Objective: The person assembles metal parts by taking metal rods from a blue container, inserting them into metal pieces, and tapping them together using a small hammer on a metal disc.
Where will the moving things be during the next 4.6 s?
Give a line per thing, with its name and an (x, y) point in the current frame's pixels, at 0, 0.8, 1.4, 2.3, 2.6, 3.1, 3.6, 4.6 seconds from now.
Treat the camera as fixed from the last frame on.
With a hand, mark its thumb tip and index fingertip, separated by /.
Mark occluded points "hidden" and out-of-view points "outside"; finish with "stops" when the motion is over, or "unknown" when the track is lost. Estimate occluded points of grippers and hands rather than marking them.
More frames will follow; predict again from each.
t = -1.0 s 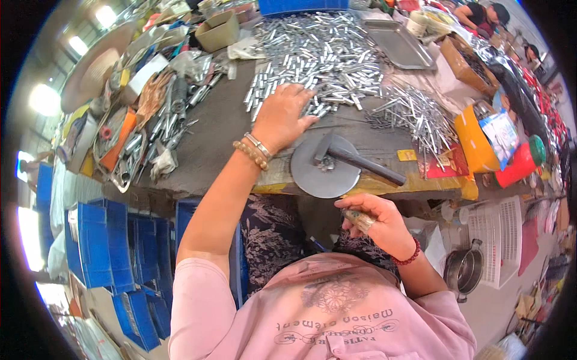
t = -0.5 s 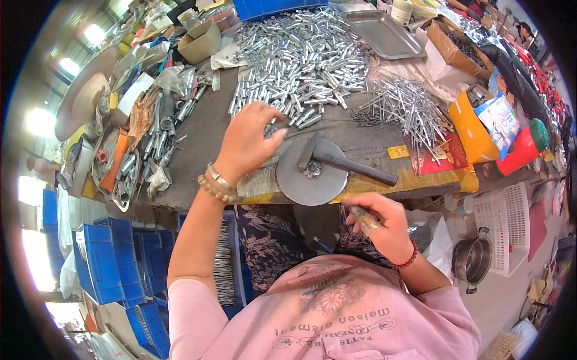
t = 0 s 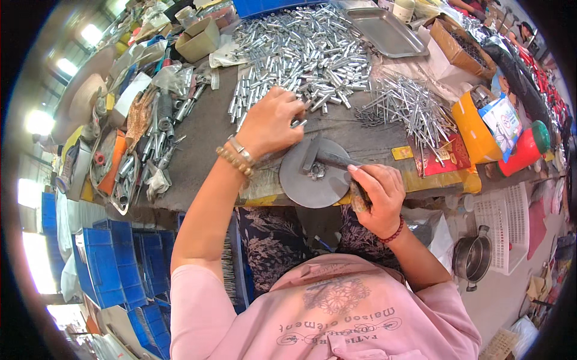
handful of silver metal sleeves: (296, 121) (331, 113) (306, 124) (262, 146) stops
short silver metal sleeve: hidden hidden hidden (243, 143) (295, 171) (316, 185) (316, 184) (305, 187)
left hand: (297, 127)/(294, 116) (327, 119)/(324, 116) (318, 215)/(311, 211) (246, 148)/(243, 140) (294, 178)/(293, 163) (314, 193)/(311, 182) (312, 191)/(308, 180) (300, 191)/(300, 182)
right hand: (355, 190)/(349, 167) (358, 185)/(354, 169) (358, 181)/(351, 166) (369, 196)/(362, 176) (431, 153)/(433, 137) (424, 172)/(423, 149) (356, 194)/(349, 184) (351, 189)/(341, 183)

